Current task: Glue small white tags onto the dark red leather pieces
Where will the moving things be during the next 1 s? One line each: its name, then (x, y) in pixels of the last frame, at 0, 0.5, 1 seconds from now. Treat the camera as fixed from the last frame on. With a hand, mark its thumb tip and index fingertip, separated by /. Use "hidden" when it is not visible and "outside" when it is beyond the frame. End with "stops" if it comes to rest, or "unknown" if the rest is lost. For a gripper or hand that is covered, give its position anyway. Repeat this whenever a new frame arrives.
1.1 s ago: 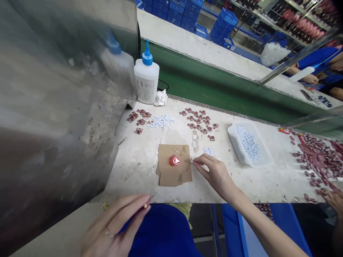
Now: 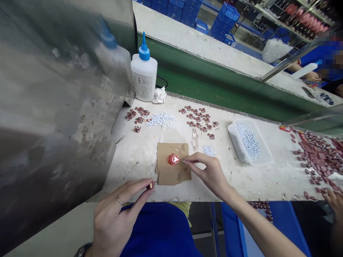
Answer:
dark red leather piece: (151, 186) (150, 185) (158, 184)
left hand: (149, 189)/(151, 183) (149, 188)/(152, 183) (156, 185)/(159, 181)
right hand: (188, 162)/(186, 163) (184, 160)/(179, 161) (184, 162)/(180, 163)

